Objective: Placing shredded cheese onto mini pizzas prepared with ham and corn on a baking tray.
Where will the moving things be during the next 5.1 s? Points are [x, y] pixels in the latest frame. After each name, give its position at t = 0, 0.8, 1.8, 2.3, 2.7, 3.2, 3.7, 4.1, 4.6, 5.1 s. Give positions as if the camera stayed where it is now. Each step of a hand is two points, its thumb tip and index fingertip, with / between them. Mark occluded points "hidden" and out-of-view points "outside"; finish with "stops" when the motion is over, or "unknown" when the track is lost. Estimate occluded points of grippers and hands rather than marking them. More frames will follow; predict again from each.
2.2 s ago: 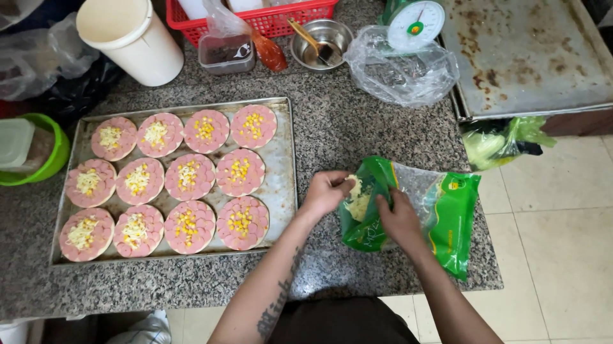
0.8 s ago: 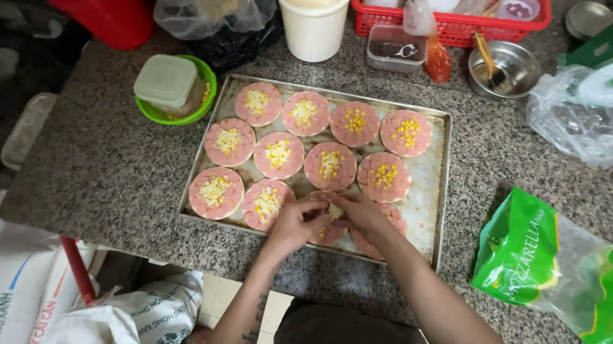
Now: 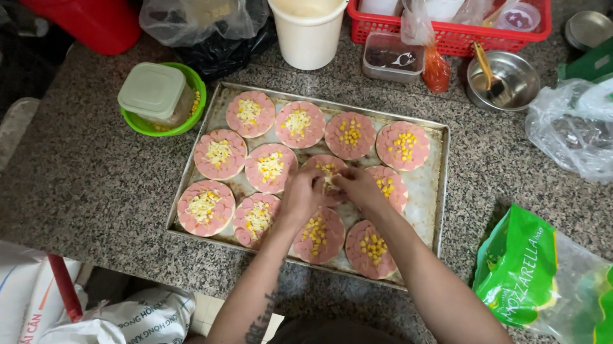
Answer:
clump of shredded cheese: [330, 181] [330, 179] [335, 176] [340, 169] [335, 170] [328, 173] [329, 174] [329, 173] stops
left hand: [323, 181]/[325, 178] [324, 177]/[325, 172] [331, 182]/[335, 175] [326, 173]/[331, 167] [331, 177]/[337, 164] [323, 166]/[331, 160] [319, 168]/[322, 169] [334, 169]/[343, 160] [322, 161]/[330, 158] [321, 164]/[335, 159]
right hand: [327, 179]/[334, 175] [327, 176]/[331, 175] [341, 172]/[336, 167] [342, 152]/[339, 159] [331, 162]/[331, 159] [329, 168]/[328, 167] [334, 169]/[336, 167] [334, 160]/[333, 160] [341, 167]/[335, 166] [340, 169]/[336, 167]

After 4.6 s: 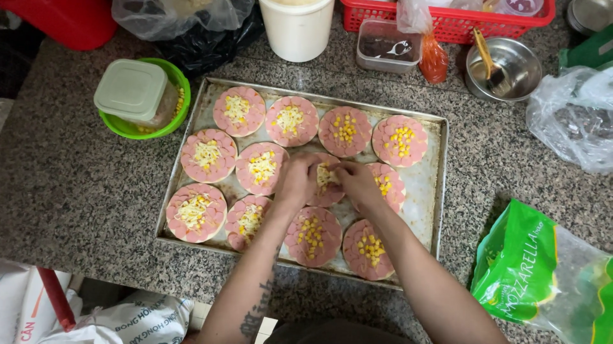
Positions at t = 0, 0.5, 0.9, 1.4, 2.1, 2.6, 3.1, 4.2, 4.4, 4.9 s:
clump of shredded cheese: [326, 175] [328, 174] [326, 174] [324, 175] [337, 173] [341, 173] [346, 174] [322, 239] stops
left hand: [316, 165]/[325, 161] [315, 168]/[330, 162] [327, 176]/[333, 172] [310, 175]/[313, 172] [314, 181]/[318, 179] [323, 178]/[326, 176] [309, 180]/[313, 179] [328, 239]/[327, 233] [316, 236]/[320, 231] [314, 235]/[321, 230]
right hand: [336, 169]/[331, 167] [336, 170]/[332, 168] [315, 164]/[319, 168] [336, 173]/[330, 168] [342, 163]/[335, 162] [324, 171]/[314, 163] [347, 162]/[337, 161] [320, 231]/[321, 230] [314, 233]/[314, 231] [326, 229]/[325, 224]

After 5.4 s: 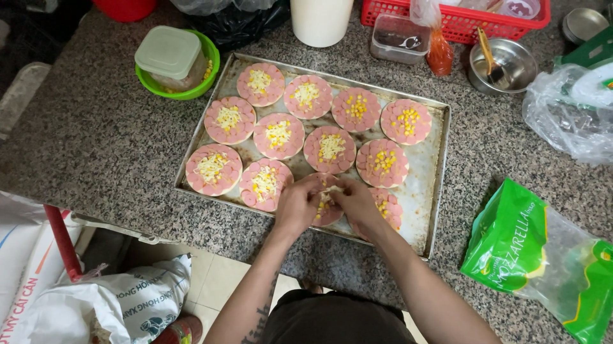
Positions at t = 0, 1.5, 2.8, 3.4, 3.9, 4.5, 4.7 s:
right hand: [328, 190]/[328, 183] [325, 195]/[327, 193] [334, 203]/[331, 192] [330, 198]/[328, 191] [331, 196]/[331, 190] [339, 190]/[340, 183] [329, 186]/[330, 179]

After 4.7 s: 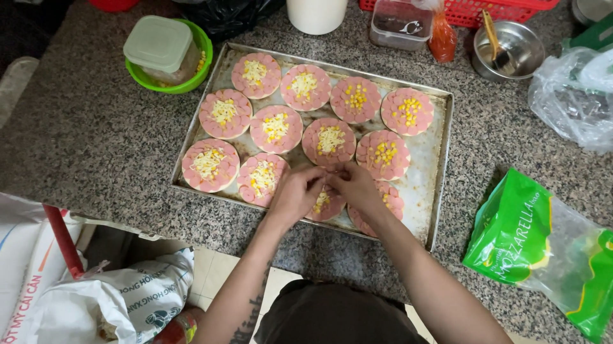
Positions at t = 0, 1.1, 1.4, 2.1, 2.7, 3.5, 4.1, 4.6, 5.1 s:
green and clear mozzarella bag: [548, 244] [548, 244] [548, 244] [548, 244] [548, 244] [569, 254] [569, 257] [554, 253] [548, 251]
left hand: [324, 185]/[330, 178] [347, 189]/[347, 186] [370, 202]/[372, 201] [381, 218]/[400, 191] [367, 224]/[380, 193] [472, 230]/[481, 214] [473, 239]/[475, 223] [471, 245]/[469, 238] [492, 229]/[491, 222]
right hand: [327, 178]/[328, 170] [396, 184]/[386, 182] [403, 185]/[381, 185] [430, 185]/[391, 182] [431, 187]/[397, 183] [515, 233]/[508, 231] [537, 250]/[540, 260] [508, 253]/[498, 246] [501, 251]/[497, 247]

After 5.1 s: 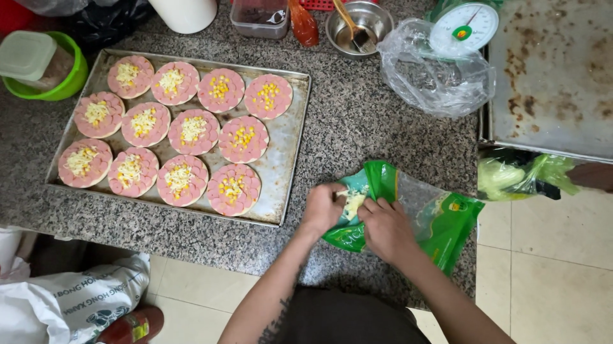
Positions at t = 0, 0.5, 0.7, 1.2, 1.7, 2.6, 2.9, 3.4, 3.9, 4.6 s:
clump of shredded cheese: [341, 194] [324, 190] [296, 190] [237, 185] [227, 186] [236, 182] [240, 186] [237, 186] stops
left hand: [346, 202]/[350, 196] [323, 194]/[327, 183] [295, 194]/[297, 182] [242, 189]/[244, 188] [226, 183]/[235, 176] [236, 183]/[243, 177] [233, 180]/[243, 176] [224, 181]/[238, 175] [224, 186]/[233, 175] [231, 184]/[236, 177]
right hand: [368, 224]/[364, 220] [355, 221]/[349, 210] [317, 202]/[314, 189] [236, 192]/[228, 172] [246, 186]/[248, 180] [254, 186]/[256, 179] [258, 180]/[258, 178] [257, 184]/[262, 179] [255, 176]/[252, 170] [249, 182]/[247, 174]

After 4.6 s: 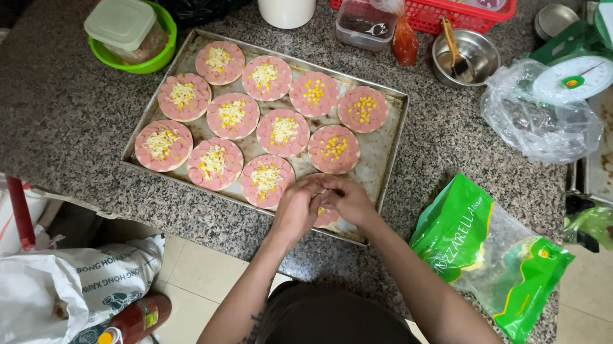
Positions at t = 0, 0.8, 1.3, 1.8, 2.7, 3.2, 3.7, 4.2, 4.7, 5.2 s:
left hand: [325, 197]/[329, 190] [319, 207]/[318, 205] [313, 202]/[314, 203] [326, 190]/[332, 186] [307, 190]/[316, 186] [310, 198]/[314, 196] [309, 201]/[317, 194] [308, 175]/[320, 167] [340, 168]/[355, 134] [333, 173]/[338, 133]
right hand: [326, 194]/[322, 185] [334, 195]/[328, 185] [335, 189]/[331, 182] [327, 187]/[329, 185] [338, 193]/[332, 183] [335, 186]/[336, 181] [350, 151]/[351, 158] [355, 118]/[347, 129] [373, 114]/[346, 123] [381, 118]/[345, 129]

